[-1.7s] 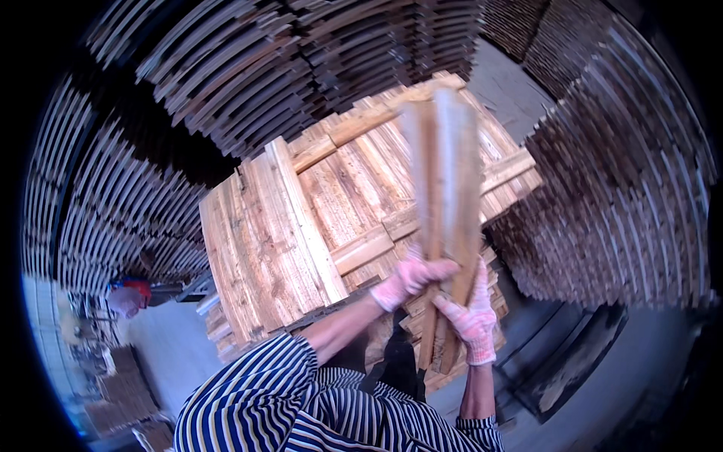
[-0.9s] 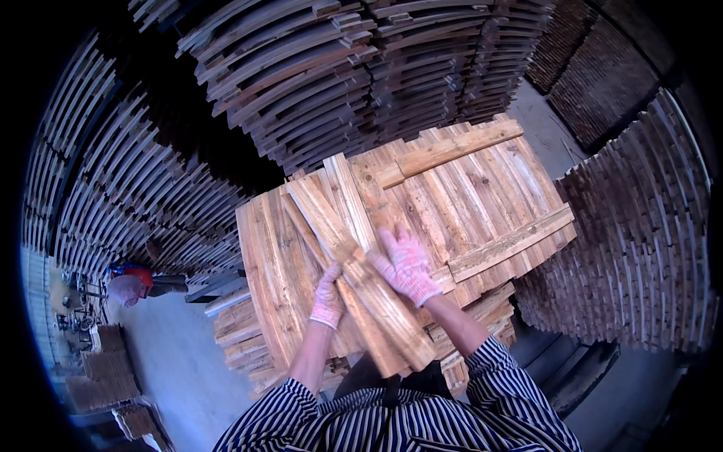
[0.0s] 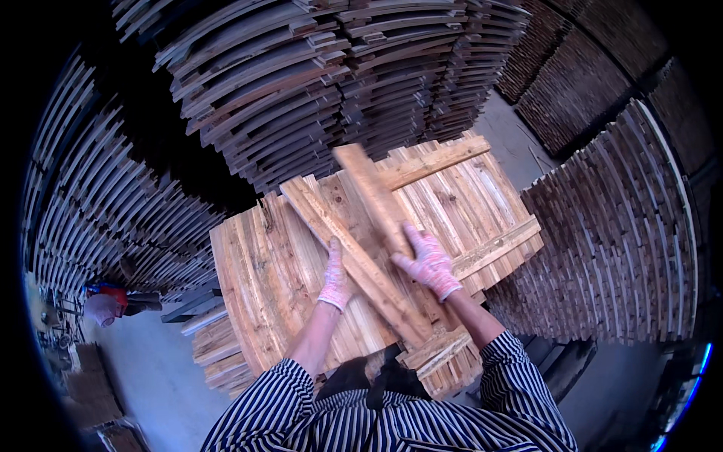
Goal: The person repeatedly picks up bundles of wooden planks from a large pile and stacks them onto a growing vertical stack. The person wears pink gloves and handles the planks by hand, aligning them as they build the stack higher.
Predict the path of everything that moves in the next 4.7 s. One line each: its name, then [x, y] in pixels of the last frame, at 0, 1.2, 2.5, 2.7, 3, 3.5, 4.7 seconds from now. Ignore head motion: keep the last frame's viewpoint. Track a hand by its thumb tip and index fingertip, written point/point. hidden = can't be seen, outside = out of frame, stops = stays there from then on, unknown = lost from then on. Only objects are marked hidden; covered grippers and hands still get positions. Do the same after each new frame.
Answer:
bundle of wooden planks: [361, 262] [394, 250] stops
bundle of wooden planks: hidden hidden [449, 329] [449, 329] [449, 329] [445, 330] [492, 347]
left hand: [331, 238]/[356, 237] [232, 303]/[237, 305] [259, 286]/[248, 276] [379, 378]/[378, 362] [419, 344]/[409, 332] [429, 330]/[422, 326] [472, 392]/[465, 359]
right hand: [395, 259]/[408, 224] [414, 230]/[415, 214] [448, 311]/[461, 311] [434, 346]/[438, 350] [426, 360]/[430, 364] [419, 341]/[424, 351] [488, 374]/[482, 364]

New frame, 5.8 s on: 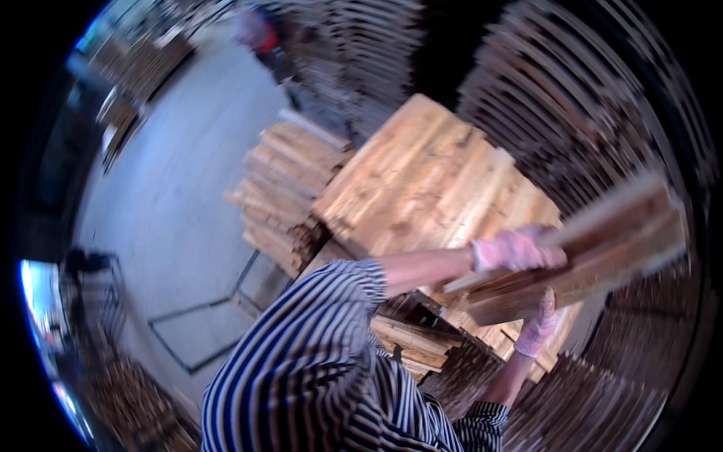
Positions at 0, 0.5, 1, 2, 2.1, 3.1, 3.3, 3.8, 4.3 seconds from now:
bundle of wooden planks: [576, 258] [535, 261] [511, 265] [538, 276] [535, 271] [549, 316] [549, 331] hidden hidden
left hand: [557, 263]/[556, 238] [516, 245]/[514, 253] [515, 242]/[512, 247] [549, 249]/[539, 267] [548, 250]/[537, 267] [524, 300]/[549, 271] [496, 336]/[519, 331] [411, 331]/[411, 316] [409, 322]/[413, 309]
right hand: [548, 295]/[553, 283] [500, 283]/[538, 281] [528, 291]/[542, 289] [558, 297]/[573, 293] [559, 299]/[573, 296] [566, 329]/[577, 322] [526, 391]/[531, 386] [396, 356]/[392, 362] [393, 359]/[393, 364]

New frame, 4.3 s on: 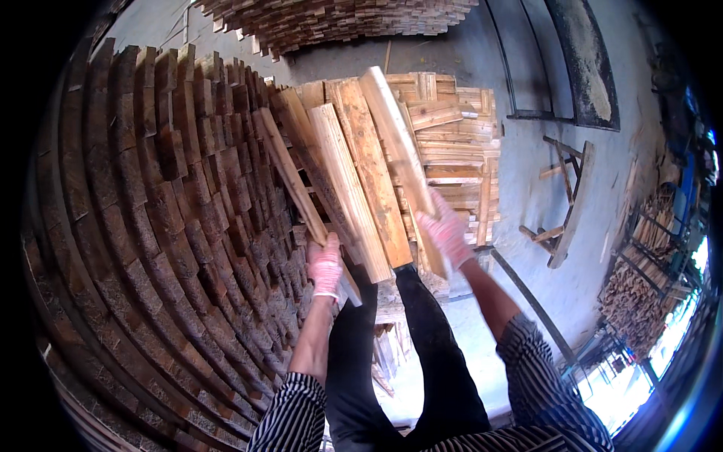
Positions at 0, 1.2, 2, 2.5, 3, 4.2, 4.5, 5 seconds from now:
bundle of wooden planks: [361, 183] [375, 287] hidden hidden hidden [113, 373] [115, 340] [111, 336]
left hand: [338, 226]/[320, 222] [390, 332]/[392, 303] outside/[627, 404] unknown
right hand: [417, 211]/[429, 185] [419, 319]/[395, 298] unknown

